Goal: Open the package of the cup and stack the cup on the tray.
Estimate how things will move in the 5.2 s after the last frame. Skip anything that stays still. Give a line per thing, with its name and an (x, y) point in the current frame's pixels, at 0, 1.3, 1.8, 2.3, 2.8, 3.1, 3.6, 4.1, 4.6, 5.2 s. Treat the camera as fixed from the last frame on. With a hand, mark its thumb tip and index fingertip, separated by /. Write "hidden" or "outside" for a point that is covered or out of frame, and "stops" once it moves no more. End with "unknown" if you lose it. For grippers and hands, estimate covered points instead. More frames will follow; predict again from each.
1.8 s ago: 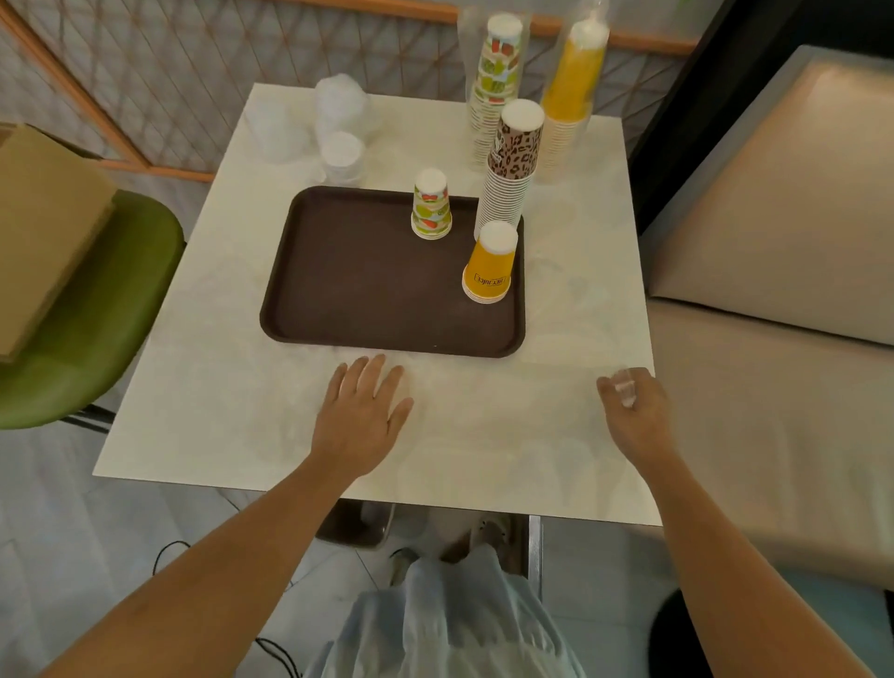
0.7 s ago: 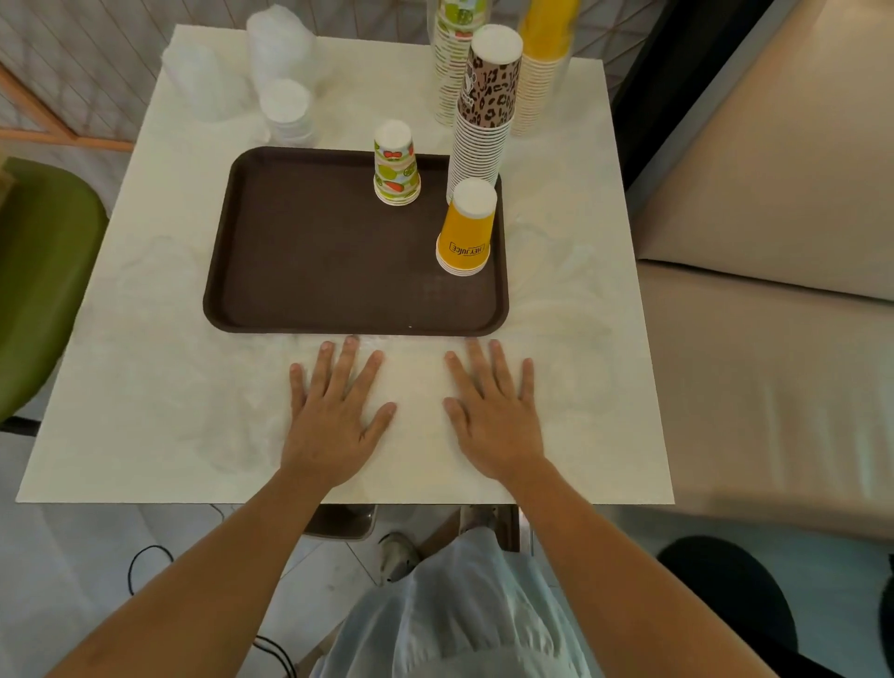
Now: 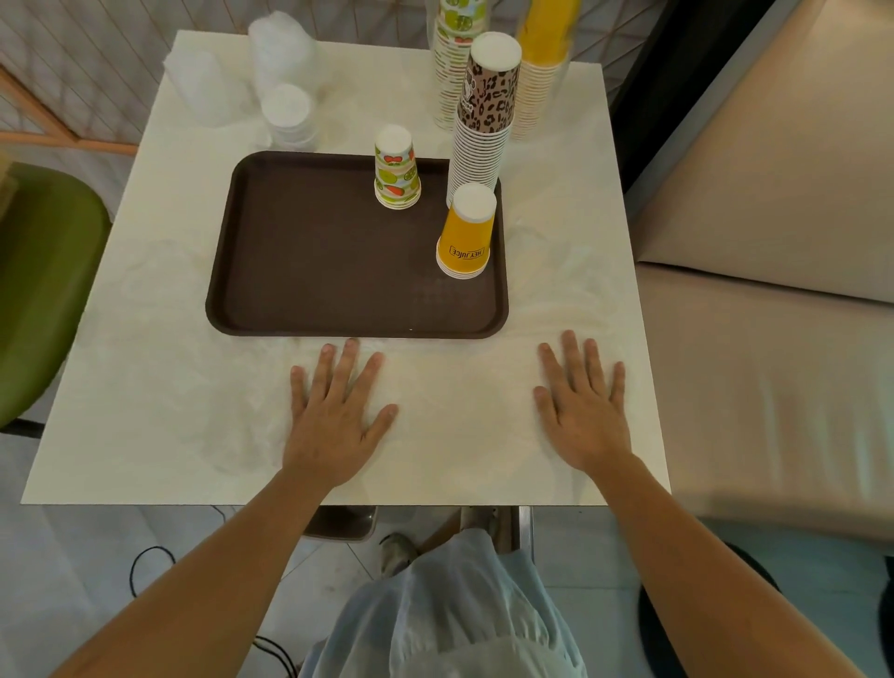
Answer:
fruit-print cup stack in clear plastic sleeve: (454, 52) (454, 52) (454, 52) (454, 52) (454, 52) (454, 52) (454, 52) (456, 36) (457, 23) outside
left hand: (392, 405)/(373, 353) (413, 347)/(416, 334) (408, 359)/(410, 338) (385, 399)/(362, 377) (362, 374)/(338, 336) (371, 186)/(331, 143) outside (433, 40)/(411, 10) (448, 16)/outside outside
right hand: (545, 386)/(551, 344) (513, 366)/(518, 331) (518, 371)/(523, 333) (524, 389)/(528, 350) (543, 331)/(557, 268) (575, 170)/(611, 89) outside (472, 25)/(481, 14) (471, 0)/outside outside

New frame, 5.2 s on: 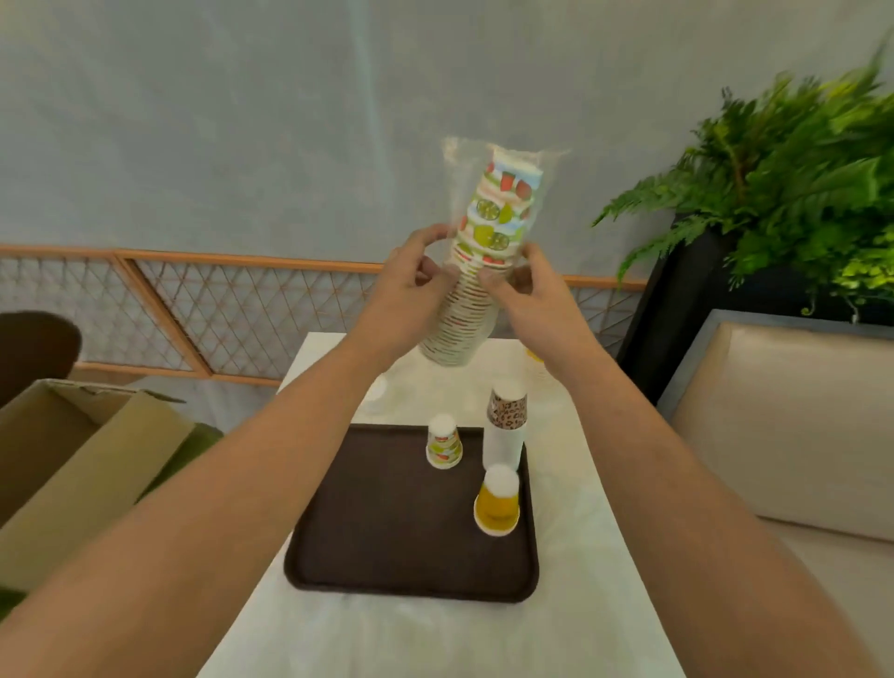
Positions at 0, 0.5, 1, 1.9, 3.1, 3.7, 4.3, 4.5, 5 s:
fruit-print cup stack in clear plastic sleeve: (482, 256) (431, 516) (396, 552) (540, 450) (419, 500) (424, 493) (438, 495) (410, 508) (404, 503)
left hand: (452, 265)/(455, 228) (349, 541)/(359, 504) (316, 669)/(336, 673) (156, 497)/(173, 493) (415, 401)/(408, 385) (396, 420)/(380, 374) (474, 547)/(441, 467) (391, 418)/(337, 366) (442, 550)/(402, 482)
right hand: (480, 265)/(491, 245) (413, 500)/(428, 489) (413, 518)/(396, 524) (540, 441)/(527, 434) (383, 587)/(426, 514) (390, 570)/(439, 505) (395, 563)/(433, 484) (369, 592)/(410, 513) (353, 566)/(400, 489)

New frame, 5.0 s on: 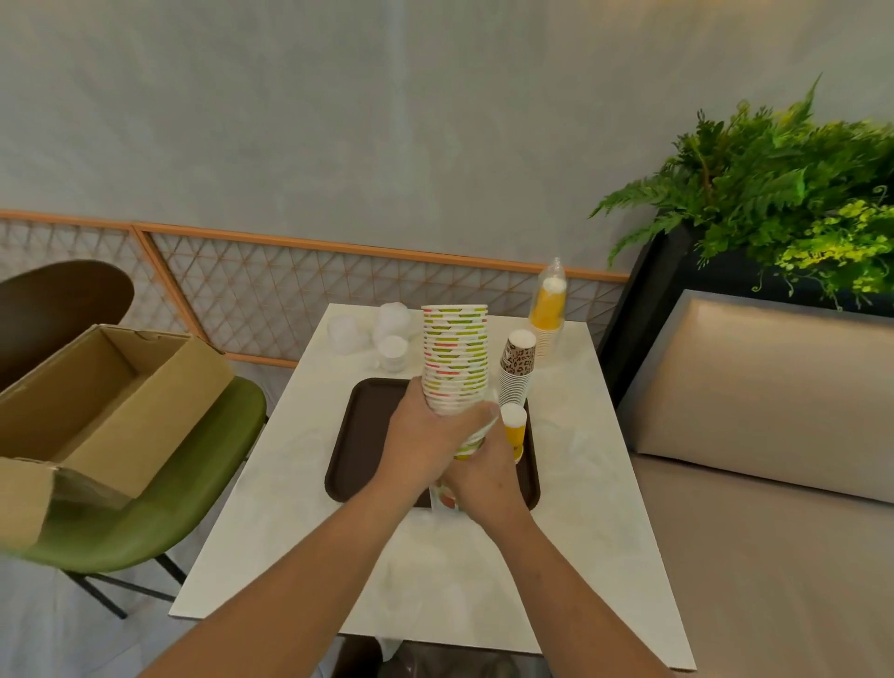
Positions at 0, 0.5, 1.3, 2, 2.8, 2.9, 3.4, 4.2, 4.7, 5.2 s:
fruit-print cup stack in clear plastic sleeve: (455, 398) (397, 422) (425, 404) (427, 383) (385, 401) (388, 406) (391, 411) (393, 418) (405, 415) (415, 414)
small bunch of fruit-print paper cups: hidden hidden hidden (452, 301) (460, 317) (462, 323) (483, 345) (472, 384) (472, 377) (462, 379)
left hand: (497, 410)/(461, 373) (429, 388)/(371, 331) (458, 373)/(427, 329) (459, 348)/(432, 315) (421, 369)/(400, 332) (420, 371)/(397, 337) (414, 368)/(387, 350) (414, 380)/(388, 359) (427, 374)/(399, 353) (438, 373)/(407, 352)
right hand: (425, 431)/(457, 382) (364, 487)/(398, 404) (447, 334)/(447, 312) (452, 300)/(453, 294) (458, 297)/(471, 291) (448, 310)/(462, 286) (465, 370)/(462, 362) (465, 402)/(461, 395) (469, 392)/(460, 371) (446, 353)/(434, 342)

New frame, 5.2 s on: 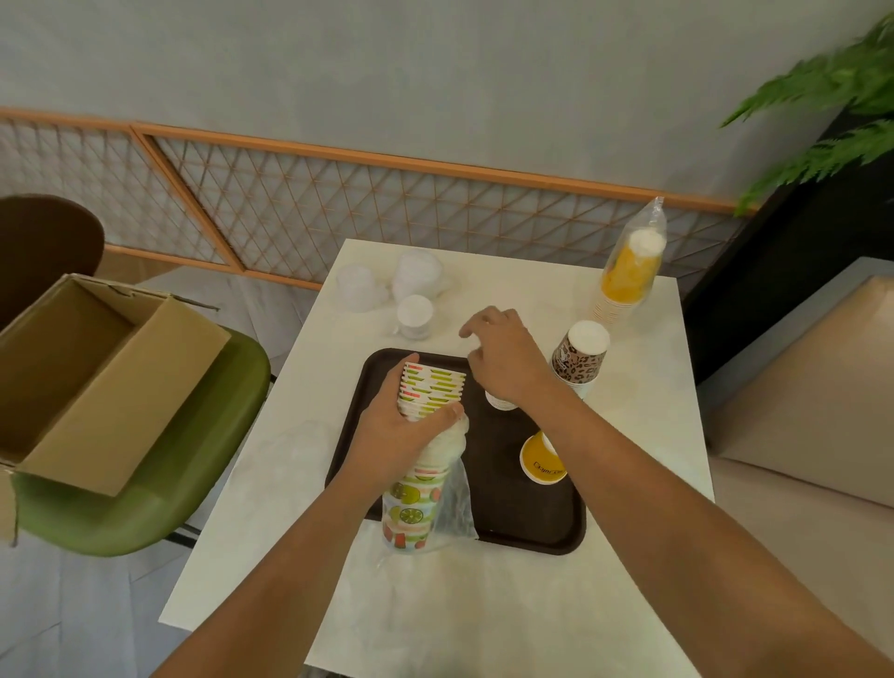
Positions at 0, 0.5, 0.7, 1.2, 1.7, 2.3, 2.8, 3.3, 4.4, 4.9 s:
fruit-print cup stack in clear plastic sleeve: (422, 456) (365, 461) (329, 473) (318, 478) (337, 470) (368, 460) (386, 448) (382, 430) (318, 468) (296, 469)
small bunch of fruit-print paper cups: hidden hidden (378, 376) (405, 391) (498, 359) (507, 352) (506, 368) (501, 375) stops
left hand: (458, 400)/(419, 356) (412, 413)/(399, 391) (385, 425)/(369, 403) (368, 427)/(362, 385) (381, 406)/(368, 367) (404, 398)/(387, 366) (421, 386)/(401, 355) (412, 355)/(395, 341) (355, 413)/(356, 387) (329, 397)/(328, 356)
right hand: (475, 351)/(461, 332) (398, 377)/(390, 379) (394, 366)/(395, 357) (422, 398)/(461, 371) (473, 383)/(503, 347) (484, 361)/(531, 340) (481, 385)/(531, 360) (413, 407)/(440, 360) (354, 388)/(360, 399) (438, 340)/(439, 339)

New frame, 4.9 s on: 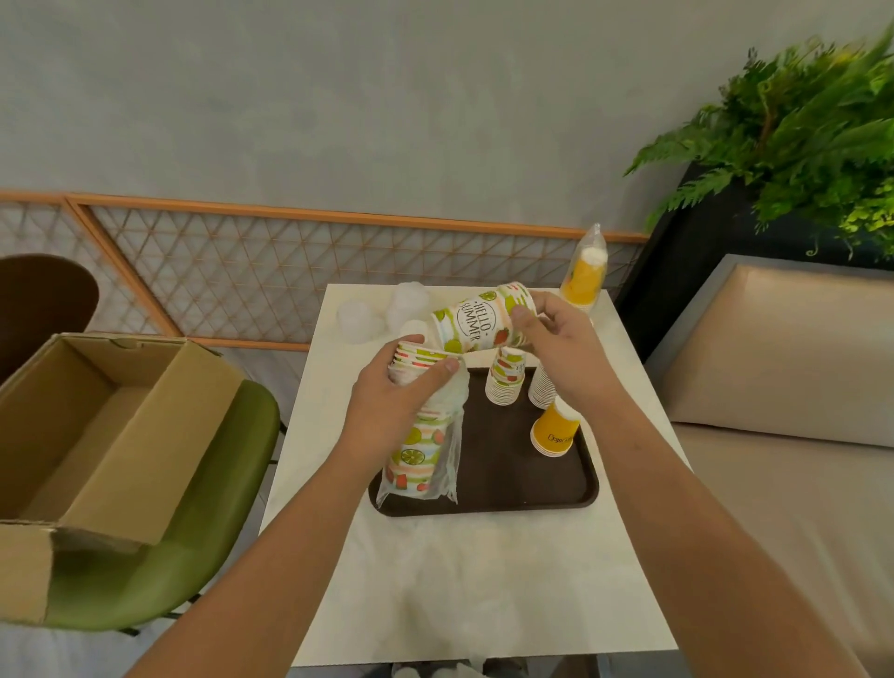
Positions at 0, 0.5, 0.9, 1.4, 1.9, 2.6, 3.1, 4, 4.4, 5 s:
fruit-print cup stack in clear plastic sleeve: (420, 424) (434, 422) (452, 420) (461, 411) (466, 388) (449, 386) (432, 395) (436, 389) (452, 398) (458, 393)
small bunch of fruit-print paper cups: (482, 320) (501, 358) (524, 315) (502, 357) (509, 360) (509, 360) (509, 360) (509, 360) (509, 360) hidden
small bunch of fruit-print paper cups: hidden hidden hidden hidden hidden hidden hidden (488, 353) (524, 315) (509, 350)
left hand: (451, 355)/(426, 336) (461, 356)/(434, 344) (473, 363)/(449, 353) (481, 360)/(453, 350) (478, 328)/(454, 336) (462, 337)/(443, 333) (465, 354)/(443, 340) (453, 327)/(430, 323) (464, 343)/(445, 339) (468, 343)/(446, 341)
right hand: (516, 308)/(509, 312) (496, 380)/(494, 337) (507, 331)/(537, 300) (489, 375)/(517, 350) (491, 370)/(495, 344) (478, 364)/(476, 349) (449, 339)/(443, 343) (472, 386)/(501, 304) (504, 331)/(541, 297) (493, 370)/(533, 333)

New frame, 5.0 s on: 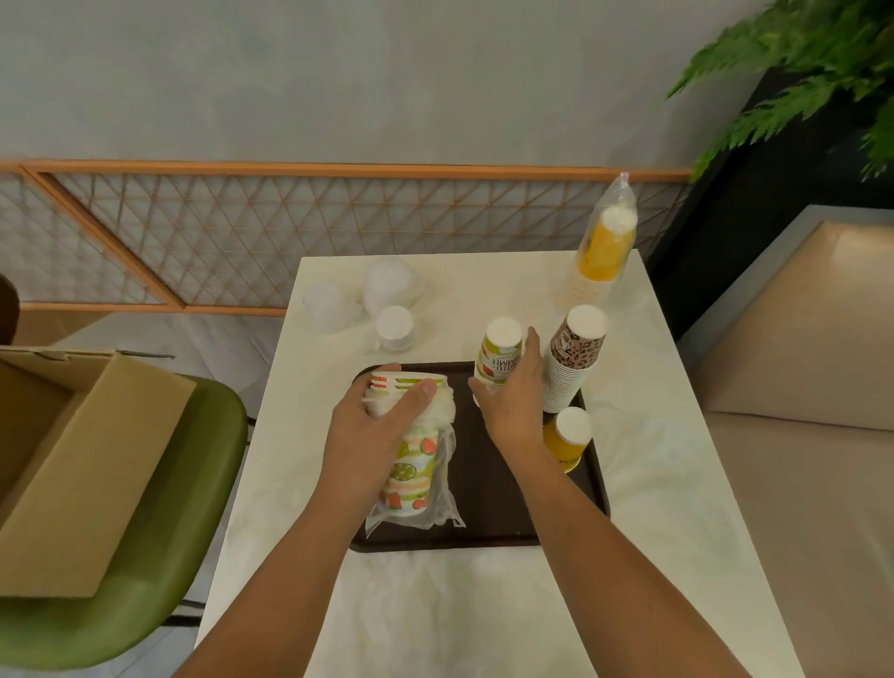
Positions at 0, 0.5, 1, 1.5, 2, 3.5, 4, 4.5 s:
fruit-print cup stack in clear plastic sleeve: (409, 446) (428, 457) (388, 480) (386, 498) (399, 518) (442, 439) (387, 459) (301, 505)
small bunch of fruit-print paper cups: hidden hidden hidden hidden (457, 407) (500, 348) (492, 352) (492, 352)
left hand: (421, 378)/(399, 367) (449, 378)/(433, 368) (411, 422)/(396, 395) (434, 459)/(412, 423) (462, 477)/(423, 409) (467, 379)/(428, 353) (405, 394)/(390, 375) (331, 470)/(332, 437)
right hand: (477, 381)/(530, 332) (472, 420)/(475, 371) (447, 452)/(438, 436) (414, 427)/(411, 430) (495, 373)/(478, 394) (484, 373)/(522, 327) (435, 438)/(435, 390) (341, 462)/(368, 425)

